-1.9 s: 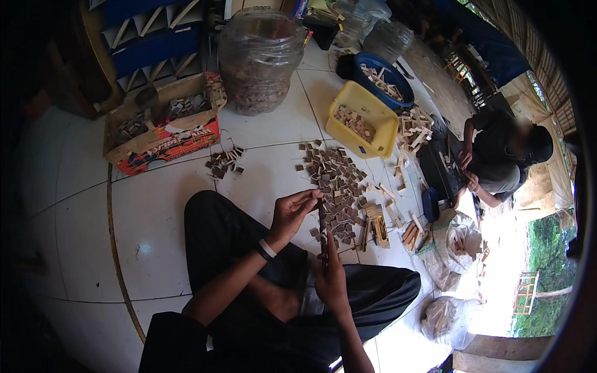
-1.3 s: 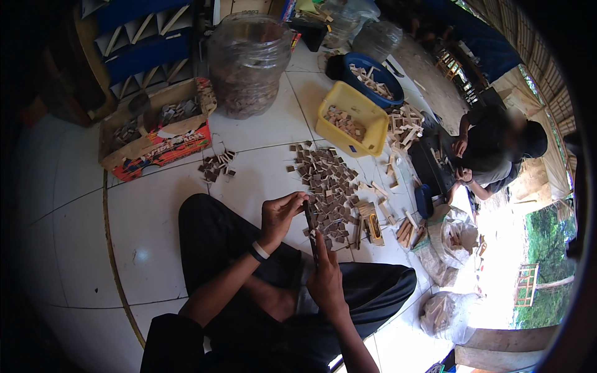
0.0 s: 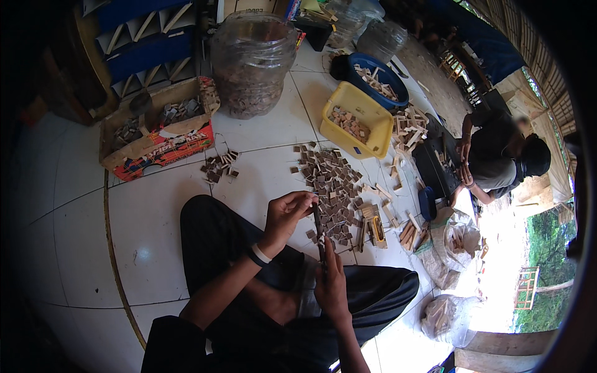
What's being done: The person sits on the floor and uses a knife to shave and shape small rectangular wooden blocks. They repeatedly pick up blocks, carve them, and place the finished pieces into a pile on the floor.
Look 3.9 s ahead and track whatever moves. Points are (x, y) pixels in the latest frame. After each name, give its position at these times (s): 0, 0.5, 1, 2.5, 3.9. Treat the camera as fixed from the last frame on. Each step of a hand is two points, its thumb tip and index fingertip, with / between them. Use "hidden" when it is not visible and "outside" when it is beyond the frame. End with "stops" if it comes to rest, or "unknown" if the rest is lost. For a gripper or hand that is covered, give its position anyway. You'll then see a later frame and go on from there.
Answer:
small wooden block with wire: (312, 200) (311, 200) (310, 203) (306, 196) (298, 200)
left hand: (308, 199)/(314, 193) (308, 204)/(312, 194) (305, 198)/(311, 196) (299, 188)/(308, 192) (308, 203)/(316, 199)

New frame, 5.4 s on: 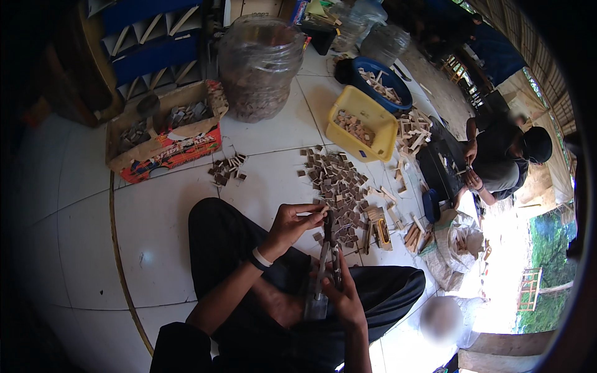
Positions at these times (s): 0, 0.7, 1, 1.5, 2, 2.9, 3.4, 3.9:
metal pliers: (330, 247) (323, 245) (320, 238) (366, 248) (379, 250) (338, 300) (334, 303) (336, 307)
small wooden block with wire: (325, 211) (320, 211) (307, 208) (194, 167) hidden hidden hidden hidden
small wooden block with wire: hidden hidden hidden hidden hidden (334, 260) (339, 275) (340, 275)
left hand: (320, 215)/(325, 206) (315, 219)/(322, 207) (305, 213)/(311, 203) (200, 168)/(201, 162) (305, 234)/(310, 223) (333, 268)/(334, 250) (337, 283)/(343, 265) (338, 285)/(344, 265)
right hand: (322, 281)/(337, 250) (308, 272)/(306, 272) (316, 264)/(324, 262) (361, 261)/(354, 252) (372, 261)/(361, 251) (336, 322)/(351, 291) (331, 329)/(351, 295) (327, 332)/(348, 298)

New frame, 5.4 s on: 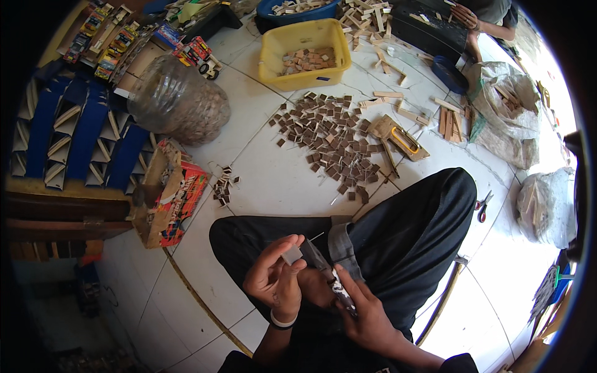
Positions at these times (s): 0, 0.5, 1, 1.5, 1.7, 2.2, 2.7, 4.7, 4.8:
metal pliers: (329, 275) (329, 272) (335, 268) (346, 268) (345, 270) (344, 274) (346, 279) (352, 273) (353, 273)
small wooden block with wire: (292, 255) (295, 252) (292, 247) (292, 243) (293, 245) (288, 250) (288, 255) (319, 248) (319, 248)
left hand: (304, 254)/(287, 240) (303, 253)/(291, 241) (299, 250)/(287, 233) (293, 246)/(289, 229) (293, 248)/(290, 231) (288, 252)/(286, 234) (287, 258)/(286, 239) (319, 256)/(313, 236) (319, 256)/(314, 236)
right hand: (341, 310)/(336, 267) (352, 303)/(340, 265) (360, 299)/(349, 259) (363, 298)/(355, 258) (366, 299)/(355, 259) (363, 301)/(355, 263) (363, 306)/(354, 267) (358, 313)/(353, 270) (358, 313)/(353, 270)

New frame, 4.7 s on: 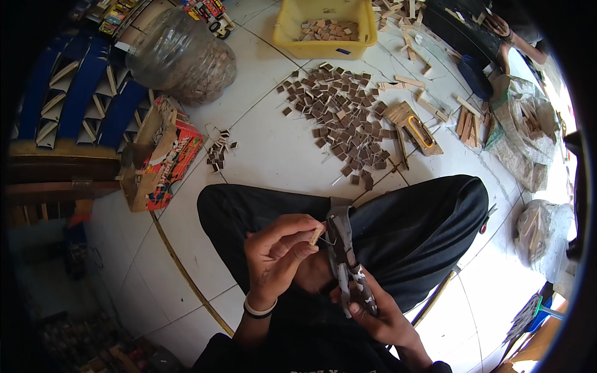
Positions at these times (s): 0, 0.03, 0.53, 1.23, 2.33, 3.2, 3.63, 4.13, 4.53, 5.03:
metal pliers: (347, 266) (347, 266) (349, 268) (385, 248) (376, 255) (365, 266) (363, 265) (360, 267) (360, 266) (345, 251)
small wooden block with wire: hidden hidden hidden hidden (323, 181) (338, 224) (334, 226) (329, 227) (328, 227) (316, 224)
left hand: (315, 245)/(312, 221) (315, 245)/(312, 221) (321, 248)/(318, 225) (221, 190)/(223, 181) (323, 190)/(324, 172) (337, 236)/(335, 208) (332, 238)/(330, 211) (328, 240)/(326, 213) (327, 240)/(325, 213) (317, 228)/(313, 210)
right hand: (347, 310)/(348, 263) (347, 310)/(348, 263) (344, 307)/(338, 284) (372, 277)/(375, 257) (361, 290)/(370, 257) (351, 305)/(353, 275) (349, 305)/(354, 275) (346, 307)/(349, 280) (346, 308)/(356, 271) (360, 288)/(362, 248)

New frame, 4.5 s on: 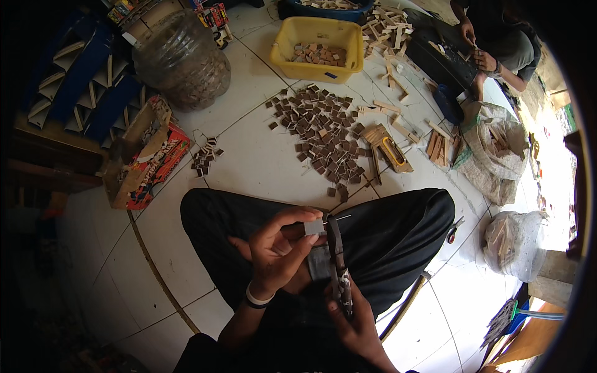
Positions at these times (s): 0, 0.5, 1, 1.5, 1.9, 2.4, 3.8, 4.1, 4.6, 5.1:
metal pliers: (340, 265) (325, 253) (329, 252) (356, 257) (343, 268) (342, 270) (339, 272) (339, 272) (331, 276) (330, 282)
small wooden block with wire: (313, 226) (302, 223) (306, 226) (287, 215) (292, 224) (292, 230) (288, 232) (290, 233) (282, 240) (294, 236)
left hand: (312, 237)/(311, 213) (302, 227)/(300, 210) (304, 225)/(308, 211) (287, 223)/(289, 201) (292, 231)/(295, 208) (292, 239)/(295, 214) (289, 239)/(291, 216) (290, 238)/(292, 215) (307, 241)/(313, 210) (307, 250)/(322, 226)
right hand: (328, 304)/(335, 270) (338, 289)/(341, 248) (342, 287)/(342, 248) (357, 285)/(358, 246) (344, 296)/(344, 256) (344, 298)/(344, 258) (341, 297)/(342, 259) (341, 298)/(342, 260) (336, 305)/(337, 267) (332, 321)/(328, 280)

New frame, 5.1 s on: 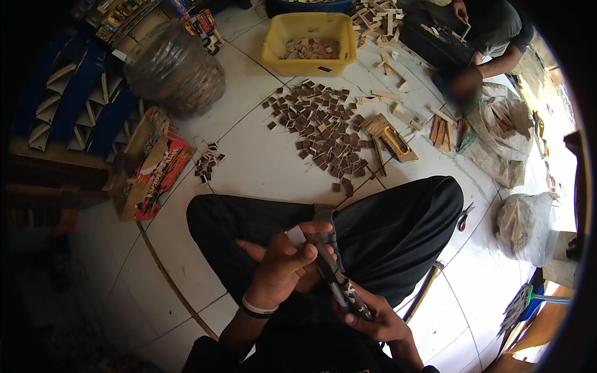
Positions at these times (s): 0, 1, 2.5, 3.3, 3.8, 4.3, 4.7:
metal pliers: (338, 280) (348, 264) (413, 234) (368, 252) (345, 264) (344, 263) (337, 263)
small wooden block with wire: (296, 236) (326, 227) hidden hidden hidden hidden hidden
small wooden block with wire: hidden hidden hidden (313, 183) (307, 226) (305, 225) (300, 225)
left hand: (309, 250)/(326, 224) (323, 237)/(327, 216) (288, 185)/(290, 180) (314, 195)/(313, 174) (310, 230)/(302, 211) (307, 230)/(300, 210) (303, 230)/(295, 209)
right hand: (342, 319)/(336, 278) (344, 306)/(350, 263) (398, 258)/(400, 239) (356, 280)/(353, 269) (335, 300)/(332, 290) (334, 301)/(337, 276) (330, 300)/(332, 278)

